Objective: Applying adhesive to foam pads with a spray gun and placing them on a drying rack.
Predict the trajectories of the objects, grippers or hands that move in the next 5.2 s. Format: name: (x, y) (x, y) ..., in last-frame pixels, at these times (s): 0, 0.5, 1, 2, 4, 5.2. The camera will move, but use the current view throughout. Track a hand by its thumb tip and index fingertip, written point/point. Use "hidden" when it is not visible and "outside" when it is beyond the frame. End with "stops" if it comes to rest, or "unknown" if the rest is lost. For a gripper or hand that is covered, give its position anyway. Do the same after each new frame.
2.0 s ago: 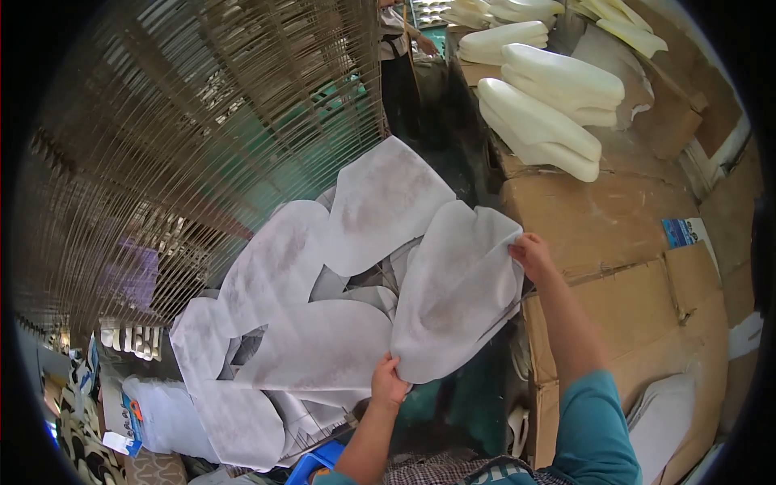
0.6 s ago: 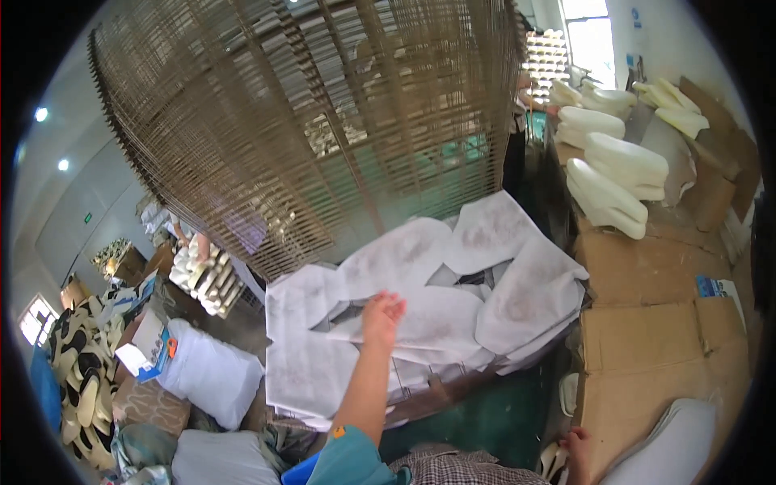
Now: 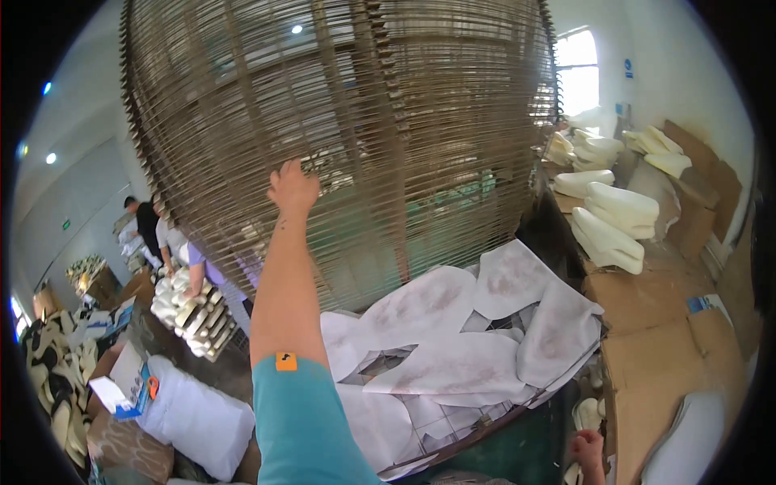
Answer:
hinged wire rack shelf: (358, 164) (438, 315) (632, 372) stops
left hand: (310, 175)/(298, 157) (363, 348)/(359, 351) (516, 450)/(514, 435) (602, 470)/(604, 465) (641, 466)/(638, 462) (684, 434)/(688, 425)
right hand: (578, 439)/(578, 435) (584, 443)/(583, 439) outside unknown

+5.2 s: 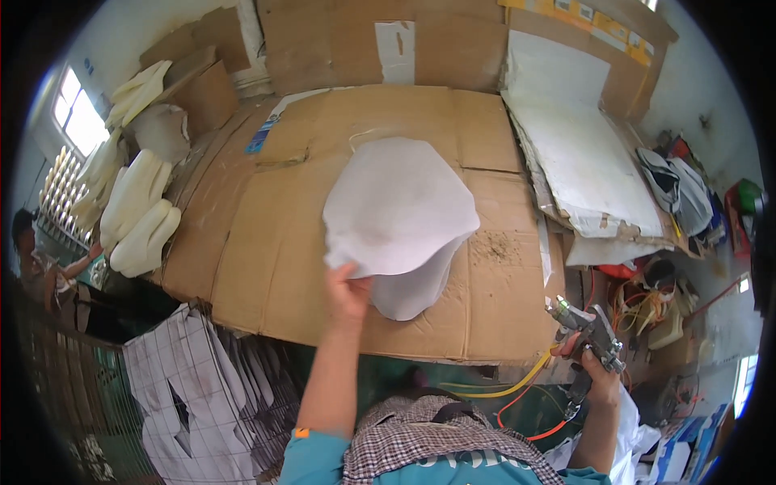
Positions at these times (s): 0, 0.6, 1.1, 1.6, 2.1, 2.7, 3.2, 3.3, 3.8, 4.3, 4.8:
metal spray gun: (590, 335) (590, 383) (598, 395) (574, 371) (585, 381) (583, 401) (523, 257) (474, 271) (460, 268) stops
white saddle-shaped pad: (400, 212) (216, 356) (213, 375) (221, 375) (220, 370) (230, 350) (226, 334) (221, 335) (208, 381) (135, 362) (138, 380)
left hand: (347, 268)/(343, 248) (177, 358)/(173, 333) (150, 384)/(159, 369) (155, 379)/(165, 357) (163, 376)/(172, 358) (164, 364)/(173, 352) (176, 342)/(181, 319) (170, 345)/(166, 319) (125, 427)/(121, 414) (108, 427)/(106, 419) (156, 446)/(158, 451)
right hand: (584, 355)/(575, 340) (577, 399)/(587, 360) (582, 415)/(593, 382) (561, 388)/(567, 358) (573, 400)/(581, 367) (570, 416)/(578, 377) (514, 265)/(519, 249) (472, 271)/(473, 252) (286, 305)/(273, 298) (136, 296)/(130, 290) (162, 335)/(163, 328)

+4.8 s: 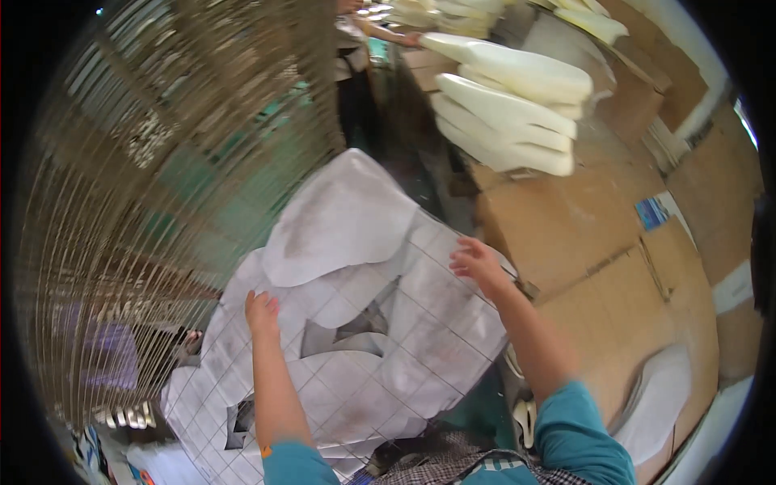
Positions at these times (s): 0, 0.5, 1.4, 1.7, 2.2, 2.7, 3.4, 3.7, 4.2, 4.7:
metal spray gun: (622, 481) (622, 481) (622, 481) (622, 481) (622, 481) (622, 481) (625, 479) outside hidden hidden
white saddle-shaped pad: (655, 404) (646, 413) (604, 423) (585, 410) (452, 300) (423, 300) (437, 304) stops
left hand: (268, 292)/(258, 287) (543, 406)/(543, 397) (576, 443)/(579, 427) (540, 428)/(544, 404) (395, 409)/(386, 386) (409, 406)/(412, 401) (455, 379)/(452, 375) (472, 354)/(454, 334) (519, 358)/(514, 336) (529, 377)/(528, 363)
right hand: (463, 259)/(463, 244) (602, 453)/(608, 453) (639, 434)/(643, 433) (653, 375)/(652, 376) (525, 200)/(524, 195) (600, 334)/(601, 328) (602, 482)/(619, 476) outside outside unknown

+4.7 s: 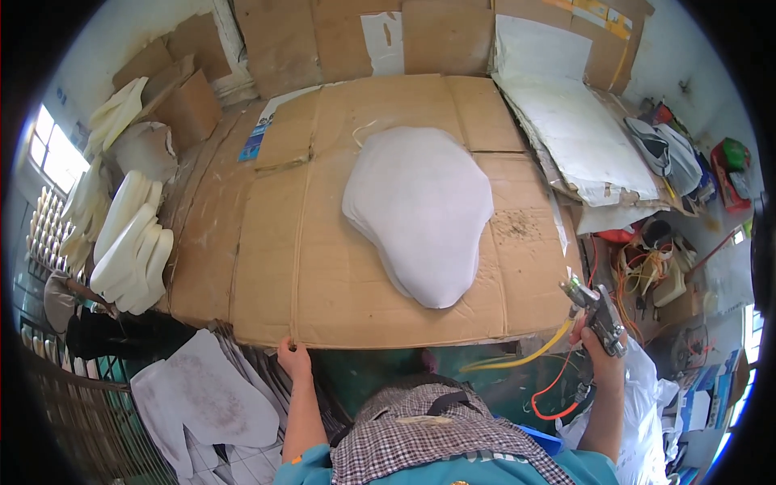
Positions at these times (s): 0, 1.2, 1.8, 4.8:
metal spray gun: (598, 314) (610, 302) (606, 340) (616, 328)
left hand: (299, 344)/(289, 340) (408, 279)/(405, 280) (408, 277)/(404, 279) unknown
right hand: (583, 333)/(593, 298) (592, 323)/(597, 298) (597, 357)/(598, 320) (603, 347)/(607, 321)

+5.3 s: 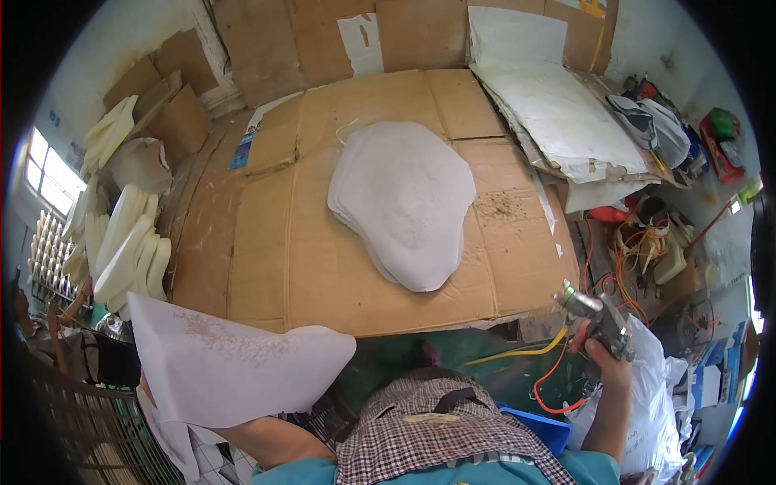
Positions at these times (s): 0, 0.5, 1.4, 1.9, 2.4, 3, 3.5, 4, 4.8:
metal spray gun: (599, 320) (614, 319) (488, 237) stops
white saddle-shaped pad: hidden (232, 370) (281, 402) outside outside stops
white saddle-shaped pad: (403, 202) (403, 202) (403, 202) (403, 202) (403, 202) (405, 199) (403, 219) (400, 258) outside
right hand: (590, 344)/(595, 308) (603, 335)/(604, 317) (359, 304)/(341, 302) (203, 454)/(188, 439) outside (440, 274)/(439, 266) (420, 316)/(417, 311) (466, 189)/(466, 186) outside

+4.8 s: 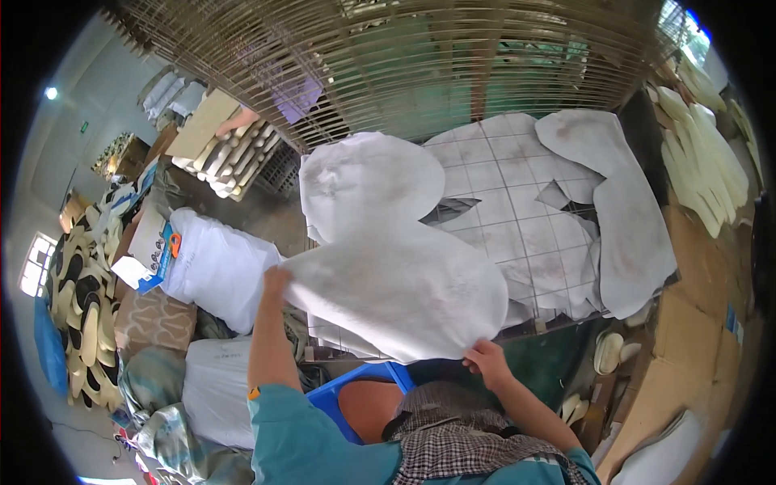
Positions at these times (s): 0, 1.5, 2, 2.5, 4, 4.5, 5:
white saddle-shaped pad: (400, 291) (422, 332) (422, 332) hidden hidden hidden hidden
white saddle-shaped pad: (661, 455) (661, 455) (661, 455) (661, 455) (632, 434) stops
left hand: (286, 275)/(285, 270) (622, 382)/(626, 378) (574, 353)/(578, 350) (556, 365)/(556, 366) (620, 452)/(628, 441) (619, 449)/(617, 444) (623, 459)/(624, 453)
right hand: (469, 354)/(472, 355) outside outside unknown

